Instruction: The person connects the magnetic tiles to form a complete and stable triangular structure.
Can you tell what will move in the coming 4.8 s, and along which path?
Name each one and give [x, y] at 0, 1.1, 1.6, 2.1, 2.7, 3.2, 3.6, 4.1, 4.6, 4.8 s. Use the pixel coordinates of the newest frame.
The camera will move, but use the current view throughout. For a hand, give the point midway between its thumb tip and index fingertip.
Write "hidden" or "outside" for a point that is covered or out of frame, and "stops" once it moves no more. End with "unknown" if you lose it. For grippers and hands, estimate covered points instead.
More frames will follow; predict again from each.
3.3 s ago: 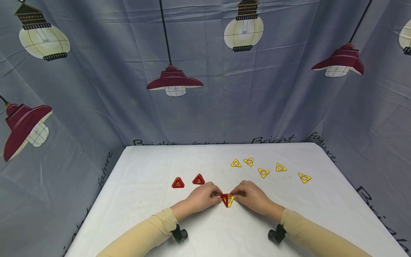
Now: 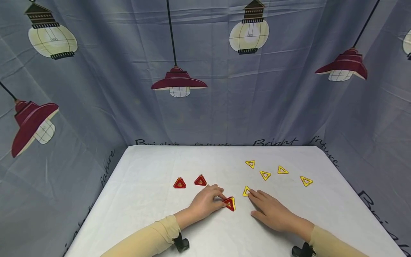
yellow and red triangular tile: [247, 192] [250, 199] [249, 199] [250, 198] [253, 194] [253, 195] [253, 196] [249, 197] [241, 201] [237, 202]
right hand: [253, 204] [255, 197] [253, 198] [256, 198] [258, 194] [255, 199] [256, 199] [252, 200] [244, 204] [240, 204]

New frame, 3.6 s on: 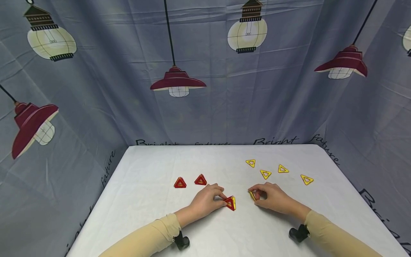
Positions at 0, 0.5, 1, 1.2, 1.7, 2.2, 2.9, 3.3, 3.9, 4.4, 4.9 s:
red and yellow magnetic tile pyramid: [231, 203] [231, 203] [230, 203] [230, 203] [231, 203] [231, 203] [230, 197] [227, 190] [224, 178] stops
yellow and red triangular tile: [253, 195] [249, 197] [241, 200] [238, 201] [235, 202] [234, 202] [234, 197] [231, 190] [228, 178] stops
left hand: [230, 202] [230, 202] [230, 202] [230, 202] [230, 202] [230, 203] [229, 198] [227, 190] [225, 181] [223, 183] [229, 205]
right hand: [256, 198] [252, 199] [244, 203] [240, 204] [238, 205] [238, 206] [237, 200] [236, 192] [233, 180] [236, 180] [251, 186]

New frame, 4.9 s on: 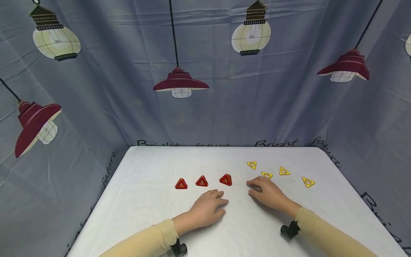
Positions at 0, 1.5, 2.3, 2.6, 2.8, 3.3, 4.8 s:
yellow and red triangular tile: [266, 176] [267, 176] [267, 176] [267, 176] [267, 177] [261, 196] [219, 215]
left hand: [230, 206] [277, 193] [277, 187] [277, 188] [277, 189] [265, 208] [224, 215]
right hand: [252, 188] [310, 190] stops

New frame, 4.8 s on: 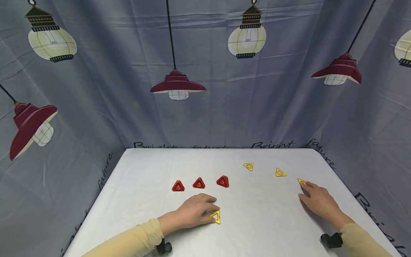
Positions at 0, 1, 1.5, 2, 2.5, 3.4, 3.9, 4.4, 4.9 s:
yellow and red triangular tile: [216, 216] [217, 216] [217, 216] [216, 216] [216, 216] [216, 213] [220, 213] [223, 212] [223, 212]
yellow and red triangular tile: [302, 183] [249, 203] [235, 215] [234, 216] [233, 216] [234, 216] [232, 215] [230, 214] [229, 214]
right hand: [307, 191] [253, 212] [237, 226] [238, 217] [235, 217] [235, 217] [234, 216] stops

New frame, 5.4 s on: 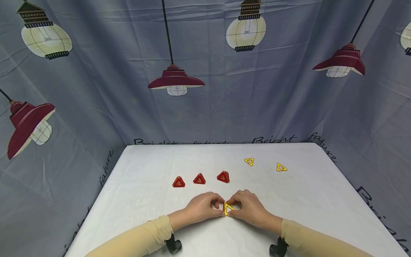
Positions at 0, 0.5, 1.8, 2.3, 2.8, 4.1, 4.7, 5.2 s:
yellow and red triangular tile: [281, 168] [281, 168] [281, 168] [281, 168] [281, 167] [258, 188] [251, 196] [251, 195]
right hand: [231, 211] [230, 211] [274, 169] [290, 168] [285, 168] [261, 191] [256, 196] [256, 197]

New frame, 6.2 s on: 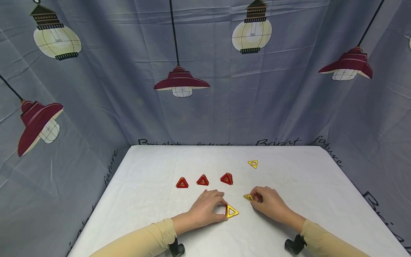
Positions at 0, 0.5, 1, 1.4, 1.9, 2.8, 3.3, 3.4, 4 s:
yellow and red triangular tile: [249, 197] [251, 194] [251, 194] [253, 196] [246, 197] [233, 205] stops
right hand: [256, 201] [257, 197] [254, 197] [253, 199] [248, 199] [235, 204] stops

